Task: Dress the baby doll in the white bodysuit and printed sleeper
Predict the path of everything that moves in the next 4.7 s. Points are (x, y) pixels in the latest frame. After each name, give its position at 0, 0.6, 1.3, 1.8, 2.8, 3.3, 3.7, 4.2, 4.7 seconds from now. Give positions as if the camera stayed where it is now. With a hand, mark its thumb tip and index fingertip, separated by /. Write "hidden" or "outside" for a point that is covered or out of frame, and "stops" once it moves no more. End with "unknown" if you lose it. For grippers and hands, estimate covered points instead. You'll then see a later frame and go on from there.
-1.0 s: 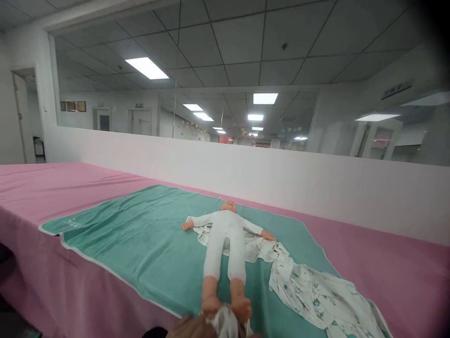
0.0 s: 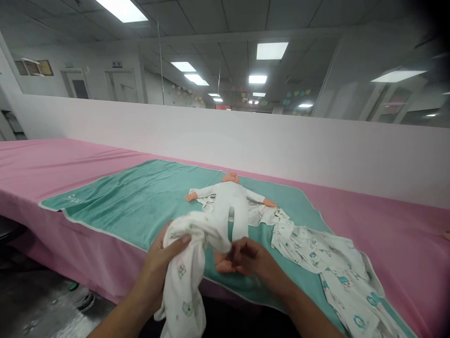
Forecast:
baby doll with white cloth body: (231, 199) (231, 199) (231, 199) (228, 196) (167, 178) stops
white baby pants with pale print: (184, 272) (179, 235) (177, 216) (177, 216) (177, 216) (177, 216) (177, 229) (222, 222) (218, 231)
white baby shirt with pale print: (259, 213) (259, 213) (259, 213) (259, 213) (259, 213) (259, 213) (228, 208) (245, 214) (241, 219)
right hand: (234, 253)/(237, 257) (253, 273)/(246, 266) (239, 182)/(240, 183) (235, 181)/(231, 184) unknown

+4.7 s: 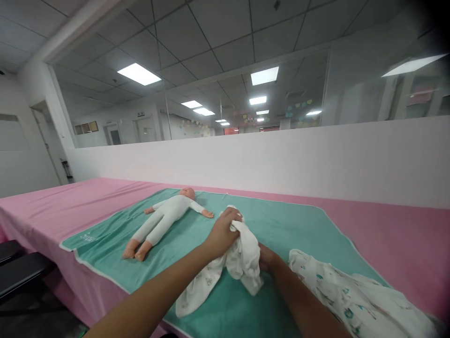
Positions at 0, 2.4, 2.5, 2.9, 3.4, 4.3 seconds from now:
white baby shirt with teal print: (341, 293) (349, 309) (349, 307) (305, 250) (232, 210) (229, 244)
left hand: (240, 229)/(242, 227) (201, 243)/(209, 239) (201, 243)/(209, 239) (226, 224)/(228, 223) (225, 232)/(235, 223) (205, 208)/(206, 215)
right hand: (241, 236)/(231, 237) (298, 300)/(301, 297) (297, 298)/(299, 296) (311, 237)/(304, 233) (258, 181)/(257, 180) (255, 223)/(251, 224)

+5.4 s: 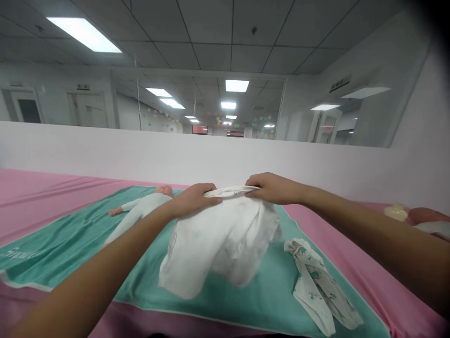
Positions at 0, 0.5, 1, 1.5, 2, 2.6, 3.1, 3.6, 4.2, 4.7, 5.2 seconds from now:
white baby shirt with teal print: (221, 235) (237, 235) (230, 241) (224, 228) (226, 226) (228, 225) (229, 225) (226, 229) stops
left hand: (222, 198)/(220, 199) (226, 191)/(217, 190) unknown
right hand: (248, 194)/(249, 197) (263, 192)/(258, 198) (256, 215)/(263, 219) (247, 211)/(249, 210) (233, 219)/(231, 218) (261, 235)/(256, 238) (268, 233)/(265, 236) (236, 227)/(237, 222) (235, 220)/(236, 218) (233, 216)/(239, 212) (235, 216)/(239, 219)

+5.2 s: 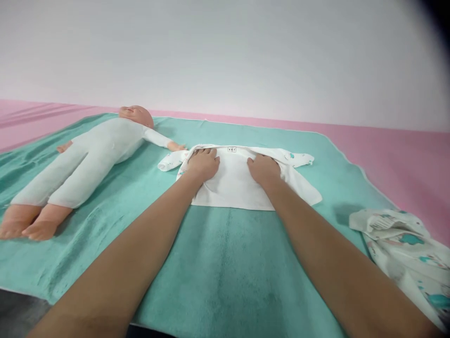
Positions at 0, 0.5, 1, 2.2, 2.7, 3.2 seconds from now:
baby doll with white cloth body: (104, 146) (104, 146) (104, 146) (66, 128) (223, 157) (248, 173)
white baby shirt with teal print: (233, 177) (230, 177) (240, 171) stops
left hand: (219, 157)/(216, 153) (219, 170)/(214, 159) (155, 227)/(171, 195) outside/(29, 127) (179, 159)/(184, 149) (247, 180)/(240, 170)
right hand: (250, 158)/(256, 162) (231, 168)/(240, 157) (226, 217)/(227, 191) unknown

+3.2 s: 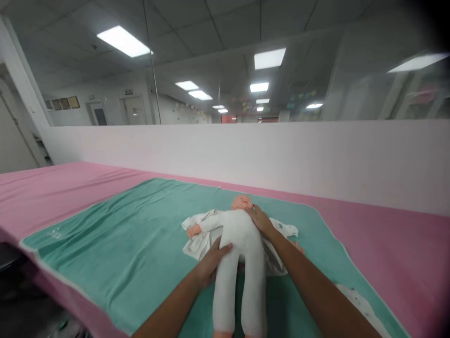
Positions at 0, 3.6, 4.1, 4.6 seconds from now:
right hand: (249, 208)/(251, 206) (268, 238)/(263, 224) (268, 238)/(263, 224) (271, 240)/(267, 242)

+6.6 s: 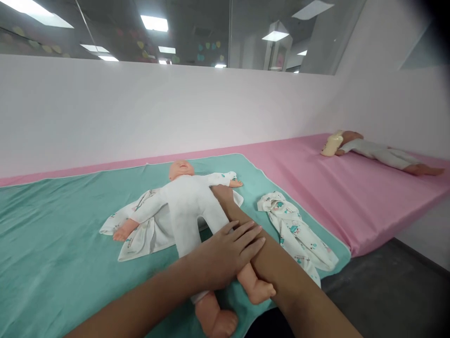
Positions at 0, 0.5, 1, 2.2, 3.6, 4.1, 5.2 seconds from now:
baby doll with white cloth body: (191, 202) (191, 202) (191, 202) (191, 202) (207, 206) (211, 199) (207, 205)
white baby shirt with teal print: (153, 233) (153, 233) (153, 233) (159, 229) (173, 223) (169, 223) (168, 224)
left hand: (246, 260)/(265, 240) (265, 320)/(288, 277) (275, 317)/(296, 287) (133, 188)/(123, 192) (155, 207)/(152, 201) (136, 198)/(138, 199) (155, 192)/(156, 191)

